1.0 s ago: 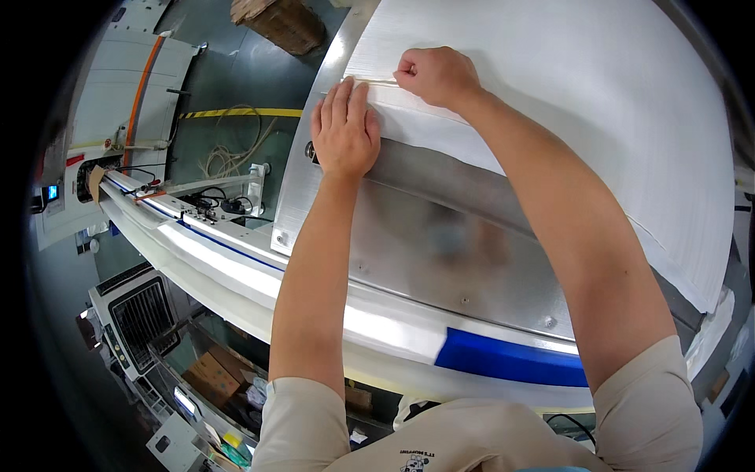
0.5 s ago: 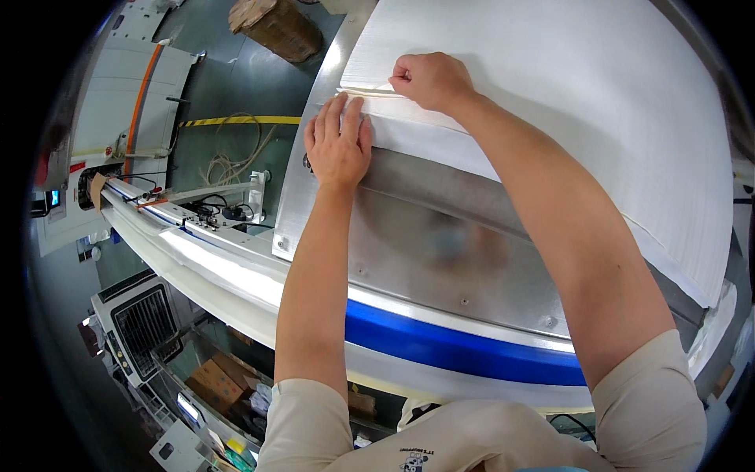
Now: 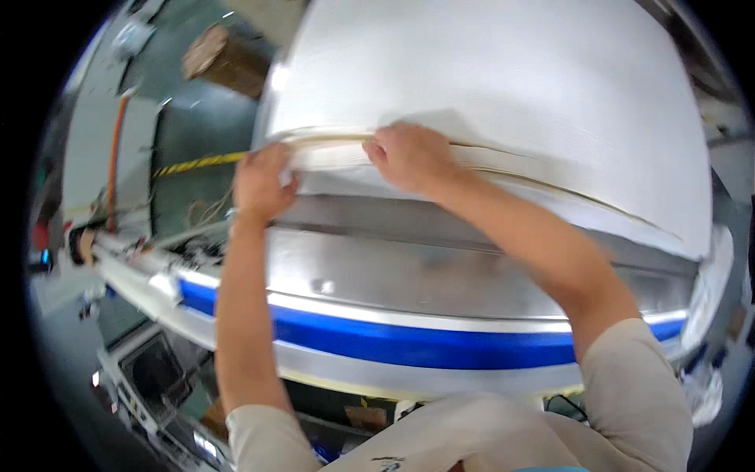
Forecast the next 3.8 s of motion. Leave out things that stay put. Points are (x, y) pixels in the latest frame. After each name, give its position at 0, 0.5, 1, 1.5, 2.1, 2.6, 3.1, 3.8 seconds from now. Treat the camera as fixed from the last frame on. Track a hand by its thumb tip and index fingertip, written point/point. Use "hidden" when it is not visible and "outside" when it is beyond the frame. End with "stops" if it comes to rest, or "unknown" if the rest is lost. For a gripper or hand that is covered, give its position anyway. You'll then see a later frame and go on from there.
long folded white fabric strip: (478, 163) (563, 187) (590, 211) (611, 211) (536, 355) (484, 355) (521, 339) (193, 297)
left hand: (287, 174)/(288, 151) (278, 155)/(286, 146) (242, 164)/(244, 159) (212, 165)/(224, 151) (252, 332)/(253, 326) (234, 302)/(229, 299) (396, 275)/(395, 262) (348, 259)/(341, 243)
right hand: (371, 146)/(386, 146) (669, 214)/(667, 230) (694, 248)/(692, 244) (717, 269)/(716, 258) (678, 342)/(678, 341) (674, 341)/(673, 342) (665, 349)/(665, 341) (654, 304)/(653, 302)

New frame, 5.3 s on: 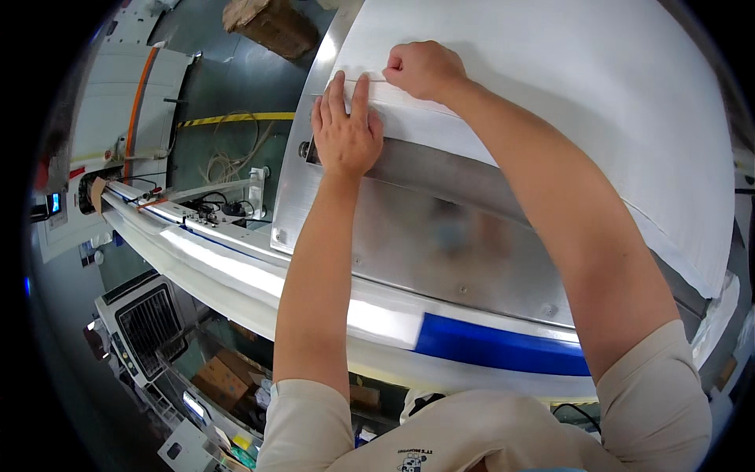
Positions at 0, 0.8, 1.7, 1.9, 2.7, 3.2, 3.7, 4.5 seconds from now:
long folded white fabric strip: (472, 130) (597, 203) (629, 231) (650, 242) (539, 362) (511, 355) (536, 344) (537, 340)
left hand: (370, 110)/(366, 80) (333, 117)/(351, 99) (285, 112)/(293, 104) (257, 108)/(272, 95) (261, 295)/(260, 291) (249, 260)/(247, 258) (503, 286)/(511, 276) (510, 279)/(513, 266)
right hand: (394, 73)/(396, 71) (680, 248)/(680, 254) (710, 303)/(711, 293) (720, 315)/(722, 303) (668, 376)/(668, 378) (667, 377)/(667, 378) (664, 388)/(664, 381) (647, 369)/(650, 357)

